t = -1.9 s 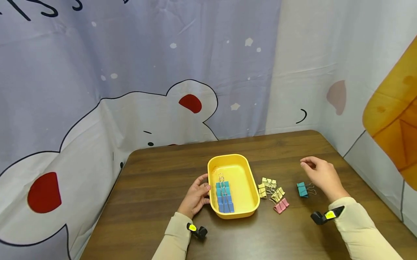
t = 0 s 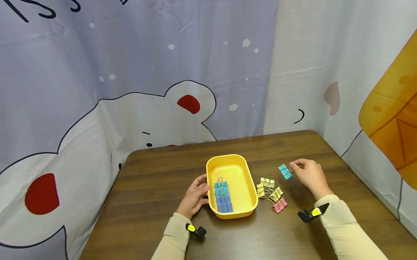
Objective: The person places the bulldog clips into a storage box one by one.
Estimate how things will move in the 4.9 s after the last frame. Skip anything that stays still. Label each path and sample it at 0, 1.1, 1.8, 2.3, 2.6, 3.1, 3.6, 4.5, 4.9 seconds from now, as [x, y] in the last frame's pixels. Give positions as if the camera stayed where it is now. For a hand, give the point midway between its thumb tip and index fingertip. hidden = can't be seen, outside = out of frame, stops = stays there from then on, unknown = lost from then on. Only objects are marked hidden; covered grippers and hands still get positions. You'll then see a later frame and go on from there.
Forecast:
teal bulldog clip: [285, 172] [232, 162] [222, 168] [220, 176] stops
right hand: [289, 164] [232, 154] [222, 160] [217, 167] [216, 169] [217, 168] [226, 157] [267, 166] [274, 180]

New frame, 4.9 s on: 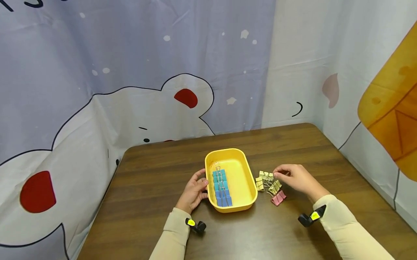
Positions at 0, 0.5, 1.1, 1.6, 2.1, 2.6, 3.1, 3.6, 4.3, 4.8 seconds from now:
pink bulldog clip: [278, 198] [278, 199] [279, 199] [282, 199] [281, 192] [257, 182] [243, 186] [240, 194] [240, 199] [241, 199]
right hand: [273, 174] [273, 187] [274, 188] [276, 186] [276, 179] [254, 169] [241, 175] [239, 182] [238, 186] [241, 176]

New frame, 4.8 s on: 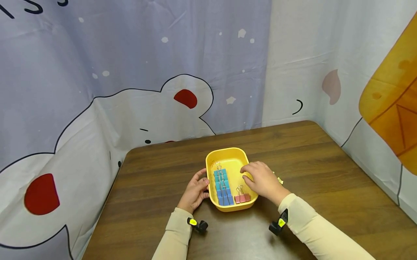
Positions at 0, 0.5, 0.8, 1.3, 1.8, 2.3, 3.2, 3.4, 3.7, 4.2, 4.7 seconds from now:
yellow bulldog clip: [280, 181] [280, 181] [280, 181] [277, 186] [282, 188] [283, 188] [250, 170] [244, 172] [240, 178] [240, 189] [240, 192]
right hand: [242, 175] [267, 167] [271, 175] [273, 179] [277, 180] [278, 178] [245, 162] [240, 165] [236, 171] [234, 180] [234, 181]

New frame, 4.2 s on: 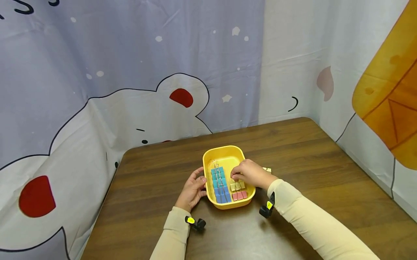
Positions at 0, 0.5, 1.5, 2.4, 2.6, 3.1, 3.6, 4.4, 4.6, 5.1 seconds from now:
yellow bulldog clip: [258, 180] [258, 180] [258, 180] [258, 180] [259, 180] [261, 183] [265, 182] [244, 166] [239, 165] [236, 171]
right hand: [232, 178] [232, 179] [251, 158] [263, 176] [262, 175] [264, 175] [267, 172] [244, 154] [239, 155] [233, 161]

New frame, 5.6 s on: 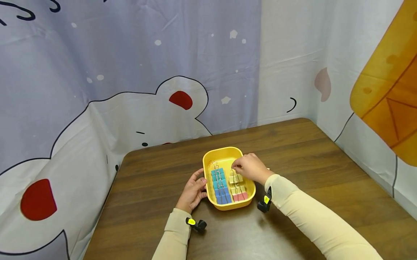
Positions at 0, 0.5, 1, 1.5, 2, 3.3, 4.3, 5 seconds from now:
yellow bulldog clip: [263, 171] [263, 171] [263, 171] [263, 171] [263, 171] [266, 174] [264, 165] [240, 162]
right hand: [232, 168] [233, 172] [233, 171] [241, 159] [254, 160] [257, 170] [255, 156] [234, 152]

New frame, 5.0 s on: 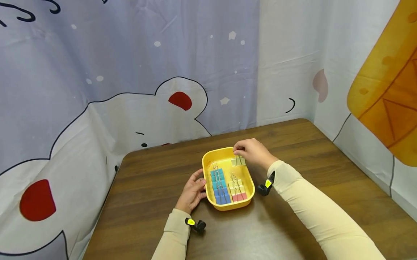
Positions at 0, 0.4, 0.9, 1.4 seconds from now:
yellow bulldog clip: [238, 162] [233, 167] [233, 175] [234, 177]
right hand: [233, 152] [229, 156] [228, 163] [227, 164]

